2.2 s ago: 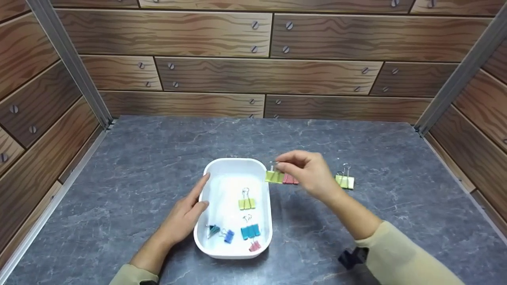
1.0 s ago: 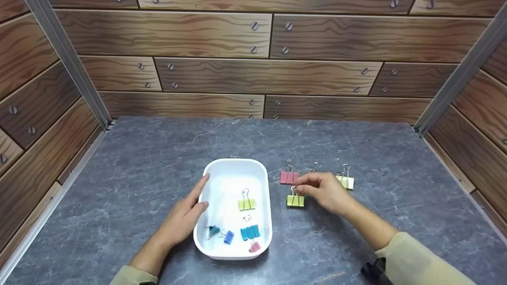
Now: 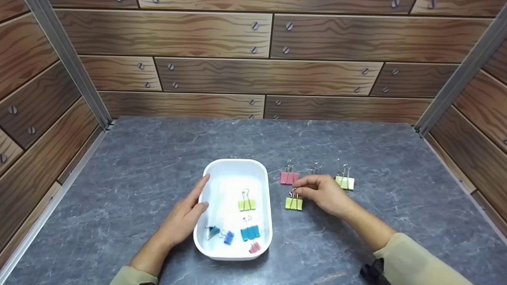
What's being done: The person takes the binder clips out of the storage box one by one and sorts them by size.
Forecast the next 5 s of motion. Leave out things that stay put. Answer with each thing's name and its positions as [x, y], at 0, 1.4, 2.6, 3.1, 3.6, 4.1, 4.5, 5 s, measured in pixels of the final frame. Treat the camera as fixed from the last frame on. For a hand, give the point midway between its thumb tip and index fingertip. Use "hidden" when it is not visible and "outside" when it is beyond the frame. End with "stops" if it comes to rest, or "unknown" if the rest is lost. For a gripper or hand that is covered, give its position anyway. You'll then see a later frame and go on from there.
right hand: [301, 192] [287, 174] [251, 182] [251, 191] [250, 193] stops

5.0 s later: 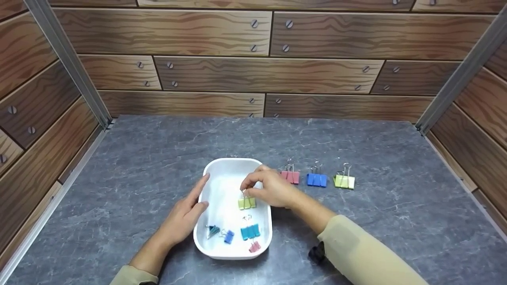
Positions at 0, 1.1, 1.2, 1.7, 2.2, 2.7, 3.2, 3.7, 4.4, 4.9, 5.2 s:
medium yellow binder clip: [247, 203] [249, 183] [254, 180] [285, 180] [308, 189] [318, 197] [322, 203] stops
right hand: [251, 194] [257, 174] [262, 171] [292, 171] [314, 178] [324, 187] [327, 193] [328, 195] [328, 195] [332, 187] [323, 183]

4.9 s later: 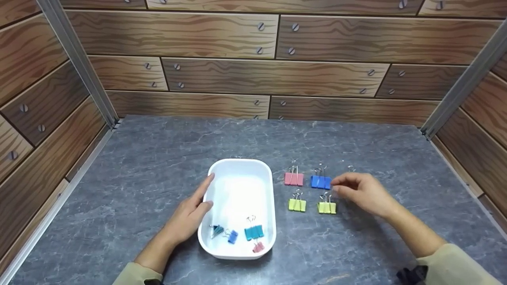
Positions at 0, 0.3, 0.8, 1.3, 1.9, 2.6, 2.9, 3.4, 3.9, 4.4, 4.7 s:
medium teal binder clip: [254, 232] [254, 232] [254, 232] [254, 232] [254, 232] [254, 232] [254, 232] [254, 232] [255, 231] [252, 227] [248, 219]
right hand: [336, 189] [327, 185] [283, 189] [257, 202] [256, 214] [256, 220] [257, 222] [258, 223] [257, 224] [256, 219] [255, 211]

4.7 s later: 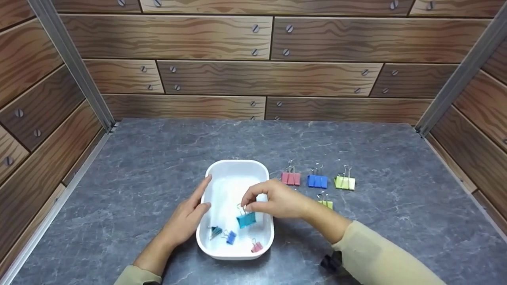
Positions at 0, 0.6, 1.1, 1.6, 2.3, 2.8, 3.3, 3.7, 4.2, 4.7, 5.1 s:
medium teal binder clip: [246, 219] [280, 192] [328, 186] [348, 194] [352, 206] stops
right hand: [253, 212] [285, 184] [333, 177] [353, 185] [357, 196] [359, 197] [358, 197] [362, 192] [358, 181] [301, 190] [264, 212]

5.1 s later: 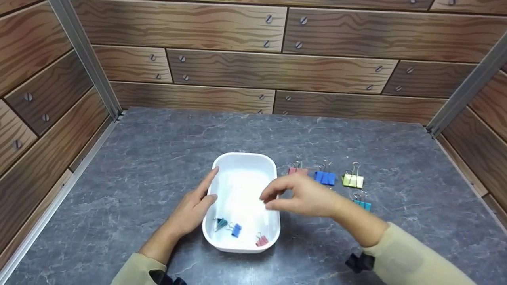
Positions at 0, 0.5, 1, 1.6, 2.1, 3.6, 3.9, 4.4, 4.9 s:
small pink binder clip: [261, 241] [261, 241] [261, 241] [261, 241] [262, 242] [253, 233] [250, 222] [269, 198] [298, 197]
right hand: [271, 207] [262, 227] [263, 233] [264, 239] [264, 240] [259, 230] [258, 217] [277, 194] [306, 193]

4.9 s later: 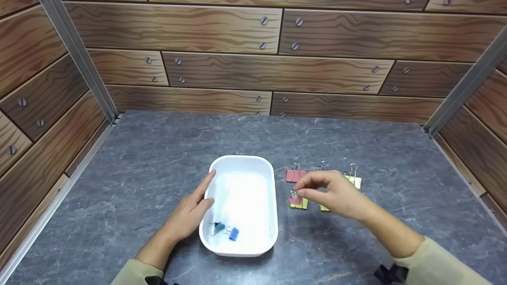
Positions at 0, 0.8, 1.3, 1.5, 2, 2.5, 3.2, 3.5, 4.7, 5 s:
small pink binder clip: [295, 199] [302, 220] [300, 225] [300, 227] [301, 228] [301, 229] [301, 229] [301, 229] hidden hidden
right hand: [303, 195] [306, 215] [306, 221] [305, 222] [306, 222] [306, 221] [303, 201] [284, 201] [237, 228] [237, 231]

